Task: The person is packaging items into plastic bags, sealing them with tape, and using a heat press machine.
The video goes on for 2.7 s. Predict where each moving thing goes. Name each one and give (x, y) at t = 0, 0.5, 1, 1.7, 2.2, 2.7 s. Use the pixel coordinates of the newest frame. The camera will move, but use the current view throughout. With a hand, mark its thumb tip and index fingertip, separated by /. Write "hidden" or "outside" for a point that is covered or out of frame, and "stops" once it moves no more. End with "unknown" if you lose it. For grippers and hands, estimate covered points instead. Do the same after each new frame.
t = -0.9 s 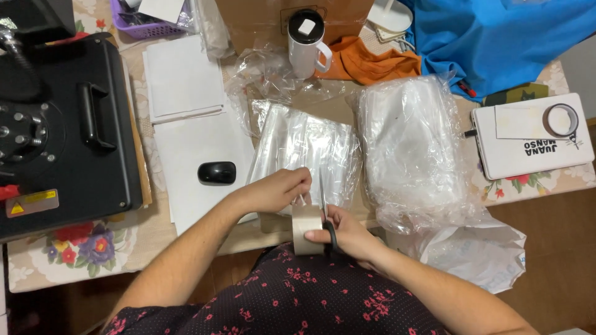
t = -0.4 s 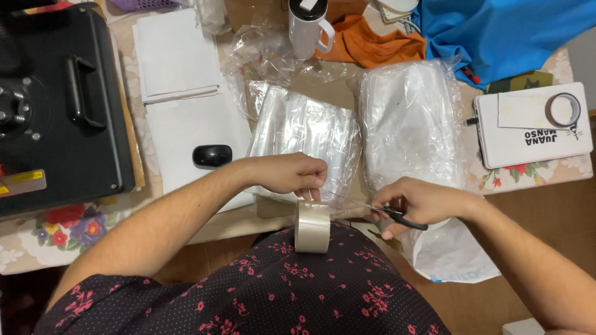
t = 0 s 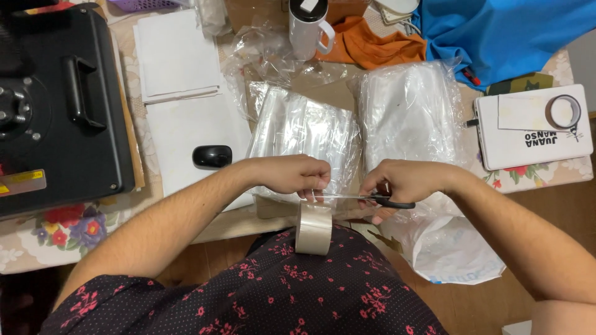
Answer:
roll of clear packing tape: (314, 230) (314, 224) (309, 217) (308, 218) (288, 225) (277, 229)
black-handled scissors: (368, 197) (356, 194) (340, 179) (337, 137) (361, 20) (345, 14)
small piece of clear tape: hidden hidden (319, 154) (328, 151) (328, 19) (313, 16)
left hand: (324, 184)/(318, 188) (325, 177)/(319, 181) (307, 191)/(325, 156) (304, 190)/(323, 154) (282, 197)/(291, 152) (268, 205)/(277, 179)
right hand: (369, 231)/(370, 211) (356, 221)/(353, 207) (369, 178)/(363, 176) (328, 154)/(337, 149) (338, 19)/(352, 28) (321, 13)/(337, 18)

